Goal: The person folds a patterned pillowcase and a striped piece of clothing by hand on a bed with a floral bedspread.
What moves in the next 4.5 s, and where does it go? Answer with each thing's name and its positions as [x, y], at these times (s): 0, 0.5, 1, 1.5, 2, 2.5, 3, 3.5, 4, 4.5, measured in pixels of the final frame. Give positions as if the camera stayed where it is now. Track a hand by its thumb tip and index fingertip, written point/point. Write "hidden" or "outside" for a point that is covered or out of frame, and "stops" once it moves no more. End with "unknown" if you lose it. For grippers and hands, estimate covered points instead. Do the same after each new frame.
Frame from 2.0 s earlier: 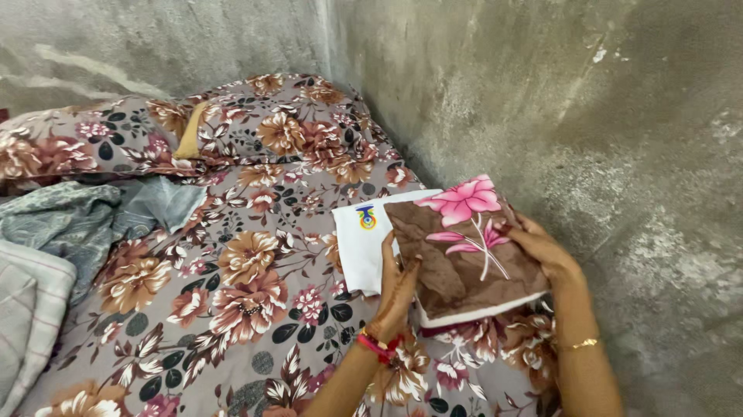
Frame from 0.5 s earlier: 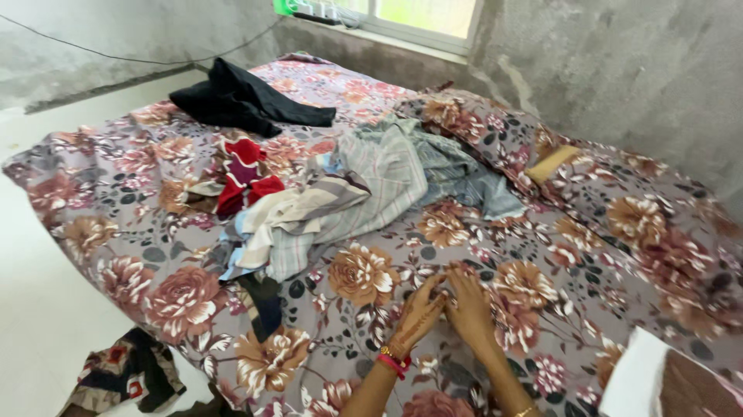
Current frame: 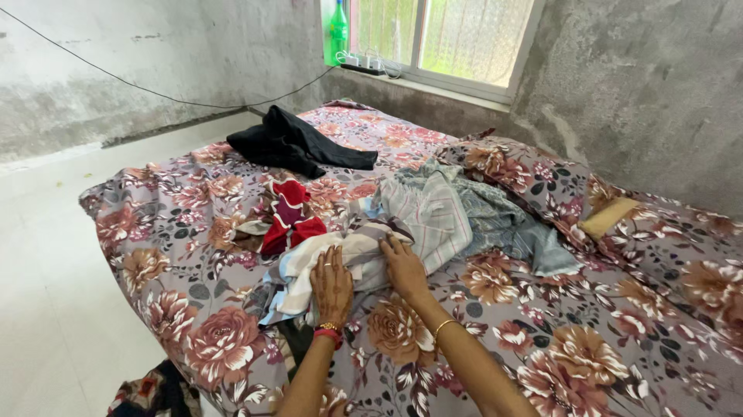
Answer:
blue, beige and grey geometric pillowcase: [331, 257] [326, 261] [369, 274] [426, 353] [455, 396] outside outside outside outside outside
camouflage garment with orange patch: [295, 338] [295, 338] [295, 338] [295, 338] [295, 338] [295, 338] [359, 320] [364, 314] [336, 268] [334, 264]
left hand: [347, 272]/[337, 249] [348, 268]/[346, 259] [490, 376]/[492, 358] outside [475, 383]/[474, 368] outside [421, 332]/[404, 298] [381, 313]/[374, 292] [342, 265]/[328, 230] [446, 371]/[432, 336]
right hand: [392, 263]/[382, 239] [401, 258]/[397, 246] [522, 359]/[513, 345] outside outside outside outside [415, 331]/[419, 294] [362, 286]/[366, 244] [513, 367]/[503, 344]

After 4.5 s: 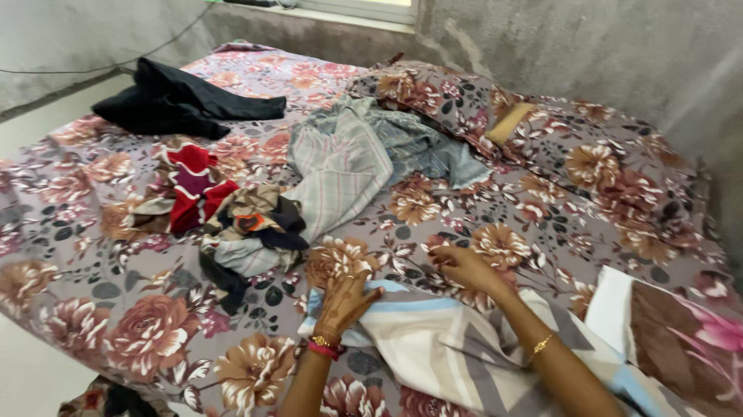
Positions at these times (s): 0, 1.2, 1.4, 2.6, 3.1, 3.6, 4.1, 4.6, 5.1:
blue, beige and grey geometric pillowcase: [464, 345] [448, 294] [443, 289] [435, 286] [442, 285] [457, 275] [444, 277] [442, 260] [439, 258]
left hand: [382, 289]/[365, 263] [397, 307]/[398, 294] [463, 352]/[465, 344] [566, 365]/[563, 352] [541, 347]/[540, 327] [394, 278]/[391, 266] [493, 349]/[485, 313] [481, 284]/[477, 262] [462, 276]/[465, 264]
right hand: [440, 268]/[429, 251] [551, 301]/[551, 285] [605, 352]/[617, 332] [601, 376]/[589, 327] [627, 363]/[627, 338] [675, 357]/[688, 345] [679, 336]/[674, 329] [677, 317]/[678, 311] [680, 321]/[680, 313]

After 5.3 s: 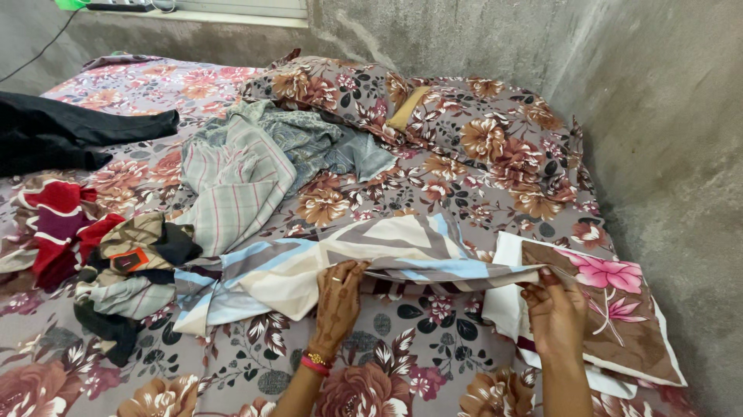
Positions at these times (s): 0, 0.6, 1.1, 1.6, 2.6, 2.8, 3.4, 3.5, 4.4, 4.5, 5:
blue, beige and grey geometric pillowcase: [342, 257] [350, 262] [344, 264] [348, 260] [366, 249] [372, 242] [363, 203] [354, 180] [353, 256] [349, 259] [341, 271]
left hand: [358, 283]/[366, 263] [403, 295]/[397, 279] [384, 293]/[381, 281] [342, 275]/[339, 277] [280, 265]/[270, 240] [262, 251]/[250, 225] [242, 158]/[235, 150] [220, 119]/[215, 110] [237, 324]/[232, 293] [238, 328]/[227, 297] [207, 319]/[199, 290]
right hand: [546, 274]/[546, 268] [543, 274]/[541, 268] [545, 275]/[544, 269] [522, 272]/[517, 270] [531, 214]/[528, 210] [551, 195]/[546, 193] [519, 92]/[510, 91] [516, 60]/[507, 60] [500, 292]/[493, 291] [500, 296]/[493, 297] [504, 315]/[495, 314]

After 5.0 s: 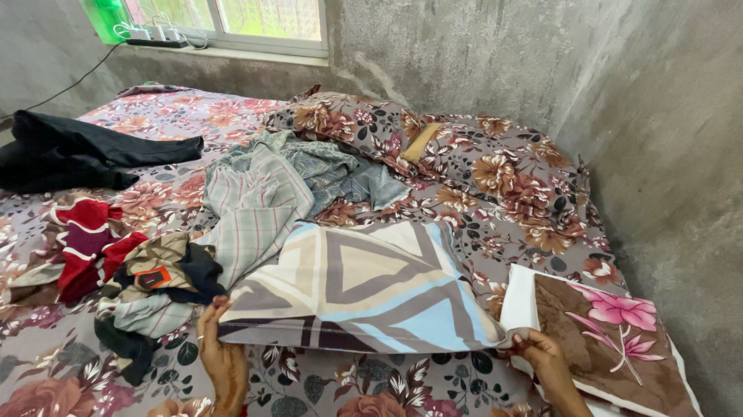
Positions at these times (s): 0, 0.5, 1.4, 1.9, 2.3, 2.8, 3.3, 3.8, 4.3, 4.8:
blue, beige and grey geometric pillowcase: [360, 290] [358, 328] [355, 330] [383, 326] [411, 330] [411, 329] [372, 335] [361, 334] [366, 335] [380, 332]
left hand: [230, 330]/[225, 300] [207, 387]/[220, 366] [505, 404]/[506, 394] [539, 394]/[548, 385] [552, 400]/[563, 390] [525, 394]/[532, 379] [405, 379]/[404, 370] [336, 384]/[332, 374] [406, 393]/[403, 378] [451, 273]/[443, 254]
right hand: [518, 343]/[509, 342] [495, 405]/[495, 408] [446, 257]/[450, 267] [482, 240]/[480, 235] [535, 247]/[532, 239] [537, 247]/[537, 234] [437, 223]/[437, 210] [382, 256]/[383, 246] [466, 256]/[468, 251] [472, 366]/[482, 367]

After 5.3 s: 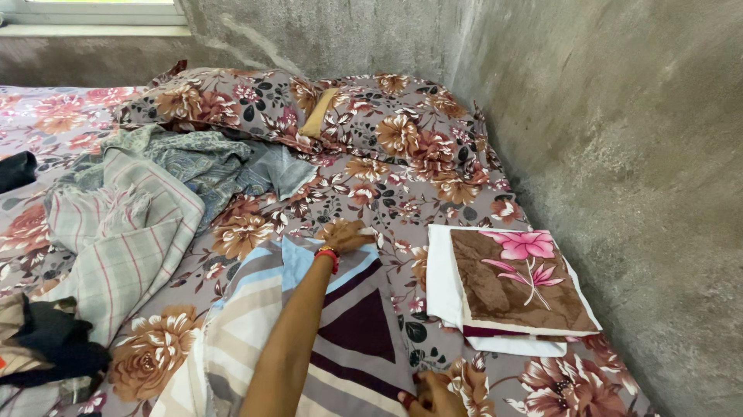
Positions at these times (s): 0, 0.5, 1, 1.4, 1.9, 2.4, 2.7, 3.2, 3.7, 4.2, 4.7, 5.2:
blue, beige and grey geometric pillowcase: [313, 336] [311, 333] [331, 328] [330, 331] [324, 337] [321, 370] [325, 358] [330, 356] [318, 351] [319, 353] [319, 348] [325, 346]
left hand: [378, 239]/[363, 233] [376, 222]/[369, 213] [394, 227]/[389, 209] [396, 238]/[388, 216] [399, 272]/[389, 245] [320, 293]/[315, 272] [199, 300]/[198, 291] [251, 290]/[253, 291] [193, 271]/[189, 272] [221, 271]/[219, 245] [220, 271]/[211, 251] [240, 317]/[233, 274]
right hand: [404, 399]/[419, 380] [409, 398]/[427, 379] [451, 381]/[458, 365] [452, 395]/[456, 362] [365, 414]/[364, 382] outside/[340, 410] outside outside outside outside outside outside

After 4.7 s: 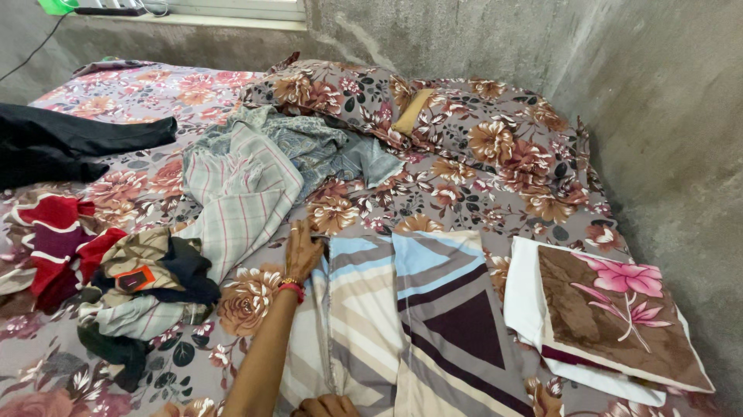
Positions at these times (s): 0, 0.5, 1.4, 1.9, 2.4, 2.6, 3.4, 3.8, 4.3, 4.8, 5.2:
blue, beige and grey geometric pillowcase: [395, 327] [399, 326] [408, 329] [404, 342] [401, 343] [401, 341] [403, 342] [403, 336] [399, 333] [401, 334] [405, 335]
left hand: [316, 239]/[311, 220] [324, 283]/[324, 244] [338, 252]/[331, 237] [323, 302]/[313, 275] [324, 313]/[315, 287] [324, 316]/[315, 288] [329, 275]/[329, 256] [332, 282]/[331, 260] [331, 263]/[332, 240] [332, 231]/[311, 213] [339, 244]/[311, 221]
right hand: [301, 414]/[303, 414] [305, 412]/[304, 409] outside/[306, 407] [349, 378]/[341, 359] [334, 385]/[334, 351] [348, 369]/[353, 345] [333, 399]/[334, 370] [356, 380]/[353, 362] [325, 412]/[323, 382] outside/[291, 416] outside

